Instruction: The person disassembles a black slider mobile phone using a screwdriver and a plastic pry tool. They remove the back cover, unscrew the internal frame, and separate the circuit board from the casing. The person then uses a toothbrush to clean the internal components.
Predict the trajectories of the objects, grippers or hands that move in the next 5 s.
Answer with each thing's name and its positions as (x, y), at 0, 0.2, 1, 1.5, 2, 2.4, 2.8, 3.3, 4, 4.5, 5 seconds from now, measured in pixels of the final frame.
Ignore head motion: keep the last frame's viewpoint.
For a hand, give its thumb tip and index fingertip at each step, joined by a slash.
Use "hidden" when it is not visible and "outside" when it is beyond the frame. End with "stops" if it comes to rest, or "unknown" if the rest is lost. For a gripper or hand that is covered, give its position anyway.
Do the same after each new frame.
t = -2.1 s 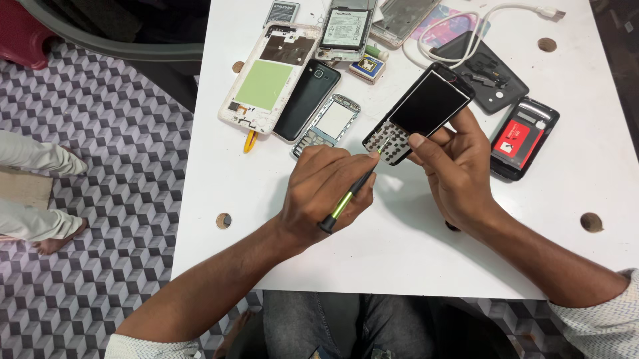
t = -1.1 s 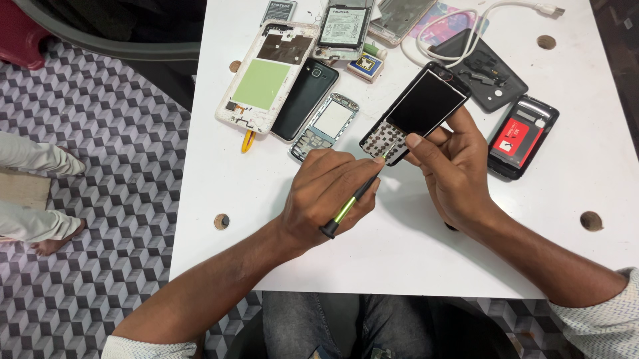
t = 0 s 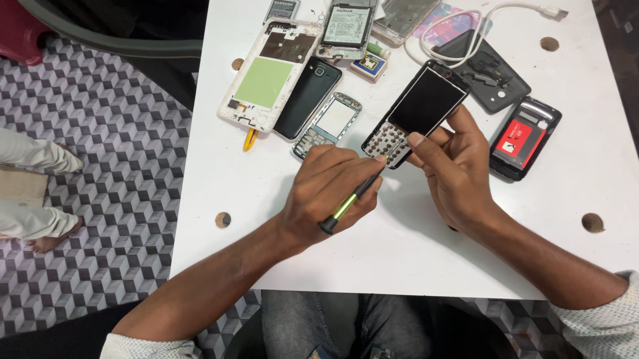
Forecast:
black keypad phone: (415, 113) (415, 113) (417, 113) (420, 128) (419, 149) (408, 146) (407, 154) (409, 158) (399, 167) stops
green and black screwdriver: (354, 194) (351, 193) (352, 192) (284, 117) (310, 108) (309, 126) (303, 124) (293, 119) (321, 146) (315, 134) (314, 135)
left hand: (379, 182)/(381, 163) (375, 178)/(375, 159) (374, 180)/(376, 162) (299, 101)/(298, 78) (317, 100)/(320, 80) (322, 116)/(324, 103) (315, 110)/(317, 97) (304, 112)/(305, 98) (312, 145)/(336, 128) (322, 126)/(328, 117) (319, 129)/(325, 118)
right hand: (416, 138)/(418, 99) (416, 139)/(419, 101) (419, 135)/(420, 96) (428, 139)/(420, 126) (422, 152)/(421, 144) (404, 164)/(430, 132) (392, 175)/(432, 126) (395, 166)/(420, 127) (385, 190)/(407, 141) (378, 186)/(407, 139) (385, 179)/(408, 142)

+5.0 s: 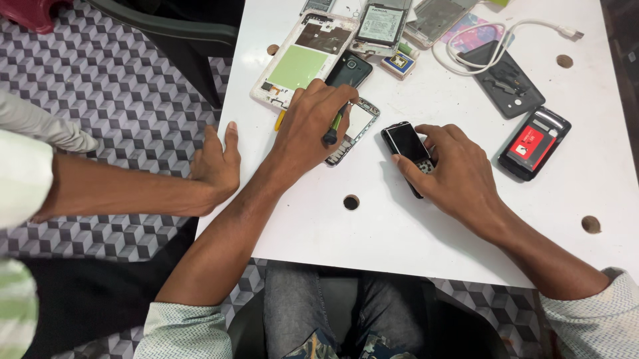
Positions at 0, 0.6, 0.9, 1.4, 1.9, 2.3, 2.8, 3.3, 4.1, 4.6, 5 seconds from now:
black keypad phone: (410, 156) (407, 155) (410, 147) (409, 139) (403, 128) stops
green and black screwdriver: (340, 116) (340, 116) (340, 116) (365, 132) (373, 136) (373, 133) (375, 134) (380, 136) (378, 135) stops
left hand: (344, 111)/(354, 100) (344, 113)/(353, 101) (350, 108)/(356, 99) (393, 150)/(394, 126) (410, 171)/(397, 119) (403, 163)/(395, 111) (403, 162)/(400, 109) (404, 165)/(408, 109) (407, 160)/(404, 111) (406, 159)/(403, 111) (401, 154)/(401, 111)
right hand: (400, 164)/(422, 133) (392, 175)/(418, 136) (398, 157)/(417, 124) (436, 125)/(400, 127) (444, 121)/(394, 117) (434, 123)/(404, 103) (441, 119)/(408, 96) (441, 117)/(403, 97) (434, 119)/(400, 98) (431, 118)/(398, 105) (415, 129)/(406, 113)

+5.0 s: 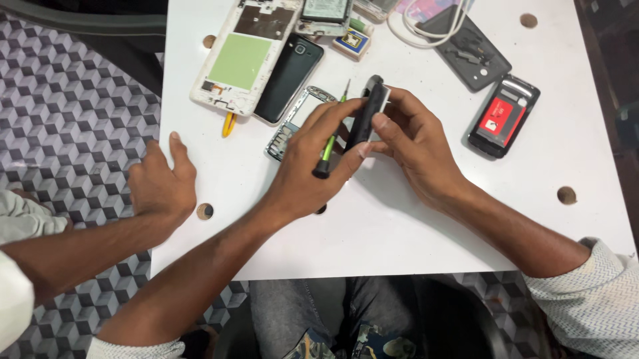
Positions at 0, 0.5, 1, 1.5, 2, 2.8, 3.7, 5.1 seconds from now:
black keypad phone: (365, 117) (370, 122) (379, 123) (401, 106) (395, 111) (390, 111) (381, 122) (394, 110)
green and black screwdriver: (333, 131) (336, 123) (342, 130) (333, 135) (325, 137) (318, 132) (322, 143) (376, 179)
left hand: (366, 149)/(360, 100) (360, 152)/(365, 104) (365, 161)/(373, 112) (365, 162)/(363, 131) (360, 162)/(352, 136) (351, 156)/(337, 129) (358, 161)/(345, 141) (390, 179)/(390, 180)
right hand: (379, 117)/(370, 98) (368, 146)/(372, 82) (373, 145)/(370, 101) (418, 95)/(395, 101) (410, 98)/(388, 111) (404, 105)/(388, 108) (398, 105)/(365, 129) (437, 92)/(373, 109)

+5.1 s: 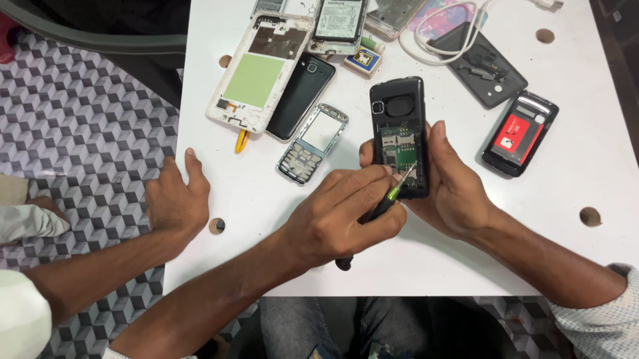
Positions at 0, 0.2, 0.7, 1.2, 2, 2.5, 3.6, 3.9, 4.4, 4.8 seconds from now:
black keypad phone: (399, 138) (401, 138) (396, 140) (403, 132) (405, 121) (405, 121) (387, 138) (386, 138) (401, 132) (402, 130)
green and black screwdriver: (379, 209) (380, 210) (383, 206) (368, 200) (336, 180) (335, 173) (327, 166) (328, 166) (336, 170) (335, 169)
left hand: (395, 209)/(393, 212) (396, 210)/(394, 211) (396, 199)/(393, 206) (394, 196)/(381, 198) (373, 171)/(352, 167) (371, 181)/(350, 164) (369, 172)/(343, 151) (369, 173)/(343, 152) (372, 184)/(349, 156) (370, 180)/(349, 154)
right hand: (445, 120)/(378, 136) (444, 119)/(374, 141) (440, 123)/(379, 123) (434, 119)/(393, 99) (418, 116)/(406, 90) (408, 131)/(430, 64) (386, 158)/(396, 96) (389, 156)/(396, 98) (406, 138)/(416, 92) (409, 136)/(418, 91)

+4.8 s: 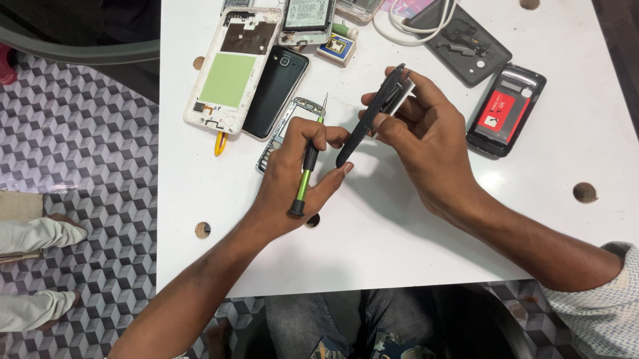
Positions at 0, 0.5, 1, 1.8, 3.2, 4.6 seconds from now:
black keypad phone: (373, 114) (373, 116) (375, 115) (374, 114) (366, 125) (344, 127)
green and black screwdriver: (310, 160) (314, 165) (323, 169) (313, 162) (305, 158) (293, 148)
left hand: (346, 168)/(321, 143) (347, 170)/(332, 150) (354, 171)/(338, 155) (351, 168)/(328, 149) (338, 163)/(314, 142) (320, 141)/(310, 131)
right hand: (380, 119)/(389, 72) (380, 120)/(382, 79) (380, 127)/(378, 90) (377, 122)/(374, 94) (347, 159)/(370, 80) (356, 146)/(348, 136)

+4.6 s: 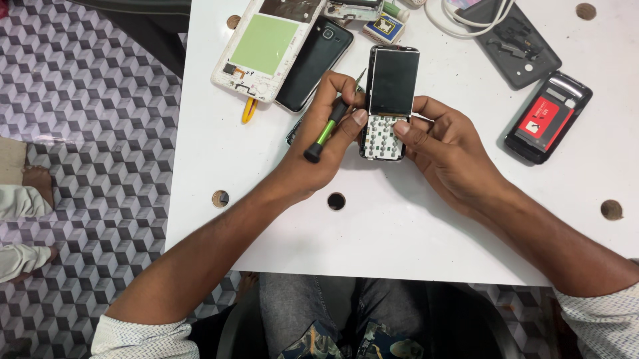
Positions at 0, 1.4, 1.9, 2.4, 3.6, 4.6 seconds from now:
black keypad phone: (390, 103) (392, 115) (387, 108) (391, 97) (391, 132) (412, 144)
green and black screwdriver: (334, 117) (334, 121) (329, 120) (334, 117) (351, 134) (323, 120)
left hand: (364, 113)/(356, 101) (367, 113)/(354, 111) (360, 108)/(350, 106) (362, 108)/(351, 103) (372, 127)/(368, 116) (349, 139)/(355, 123)
right hand: (400, 124)/(389, 113) (413, 116)/(407, 103) (412, 120)/(403, 99) (404, 134)/(393, 97) (405, 170)/(421, 173) (413, 172)/(398, 117)

